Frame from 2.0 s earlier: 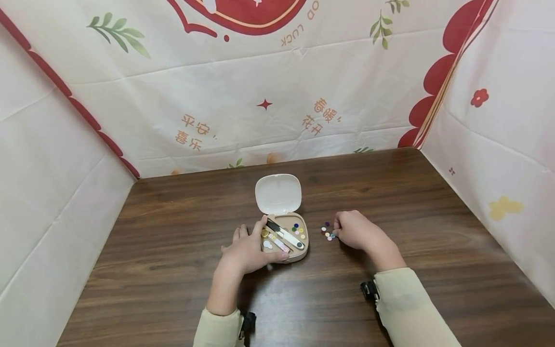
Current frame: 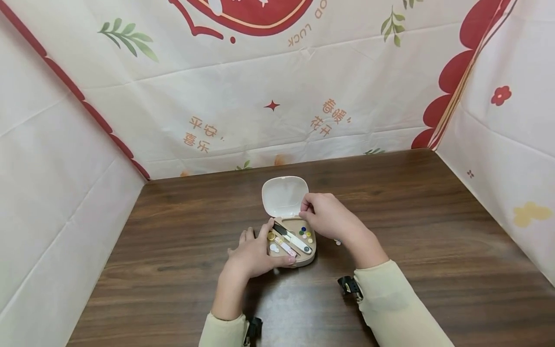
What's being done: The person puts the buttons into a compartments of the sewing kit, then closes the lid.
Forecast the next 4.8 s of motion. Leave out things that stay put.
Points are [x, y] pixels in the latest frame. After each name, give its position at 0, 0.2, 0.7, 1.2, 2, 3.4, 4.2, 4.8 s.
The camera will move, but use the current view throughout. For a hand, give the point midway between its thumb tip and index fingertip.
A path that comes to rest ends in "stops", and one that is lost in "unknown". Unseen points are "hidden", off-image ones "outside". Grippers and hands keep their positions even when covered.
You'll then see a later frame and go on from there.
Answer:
right hand: [312, 215] [311, 215] [317, 223] [318, 222] [349, 229] [352, 242] [351, 242] [344, 234]

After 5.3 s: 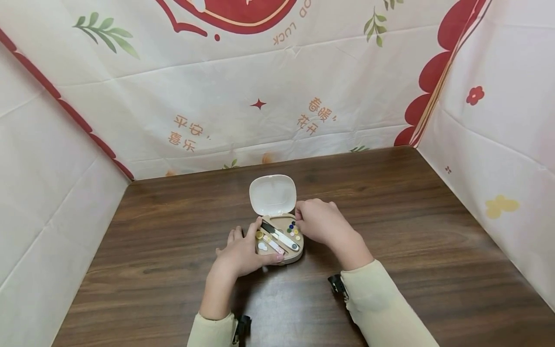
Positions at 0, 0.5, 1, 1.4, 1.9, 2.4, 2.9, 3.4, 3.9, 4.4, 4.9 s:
right hand: [309, 223] [299, 222] [296, 225] [299, 223] [306, 221] [328, 223] [334, 222] [335, 223] [329, 220] [306, 221] [298, 224]

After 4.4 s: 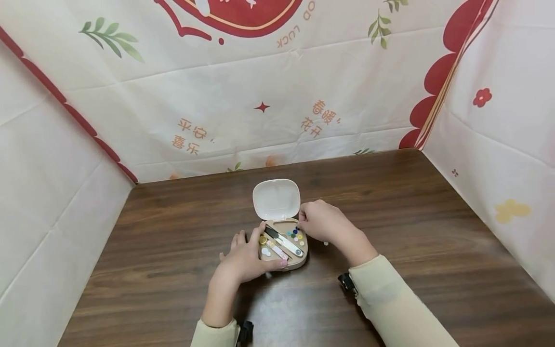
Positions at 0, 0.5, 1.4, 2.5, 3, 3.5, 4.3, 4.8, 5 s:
right hand: [310, 224] [302, 227] [315, 219] [334, 232] [338, 231] [339, 232] [314, 222] [300, 227] [298, 228]

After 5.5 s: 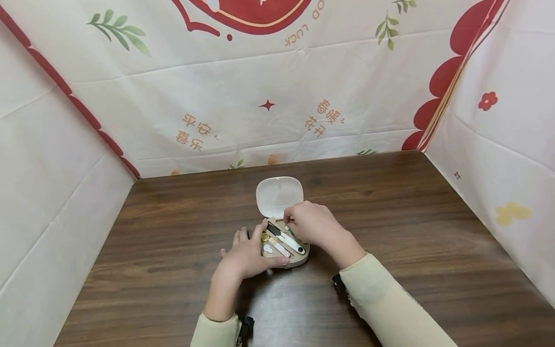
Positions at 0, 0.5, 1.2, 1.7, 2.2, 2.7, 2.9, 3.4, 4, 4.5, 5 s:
right hand: [296, 225] [318, 222] [339, 236] [342, 237] [340, 238] [330, 230] [320, 224] [301, 218] [292, 223] stops

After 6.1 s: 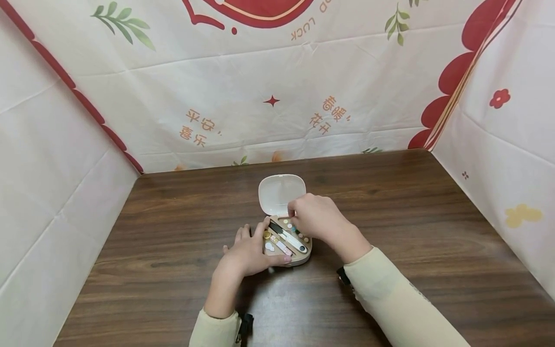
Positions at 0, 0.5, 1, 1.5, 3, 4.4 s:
pale pink button: [330, 242] [330, 242] [330, 242] [329, 241] hidden [290, 220]
right hand: [302, 218] [320, 219] [331, 231] [340, 240] [336, 232] [302, 220]

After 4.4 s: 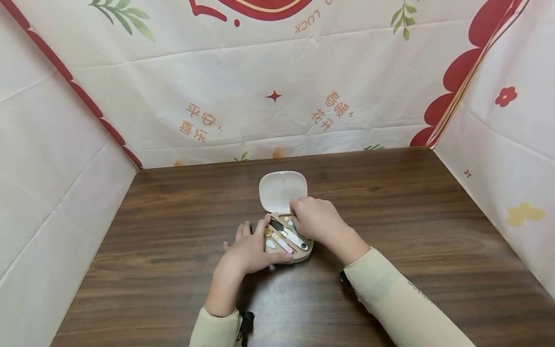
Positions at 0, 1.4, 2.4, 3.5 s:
right hand: [304, 218] [337, 229] [338, 231] [343, 240]

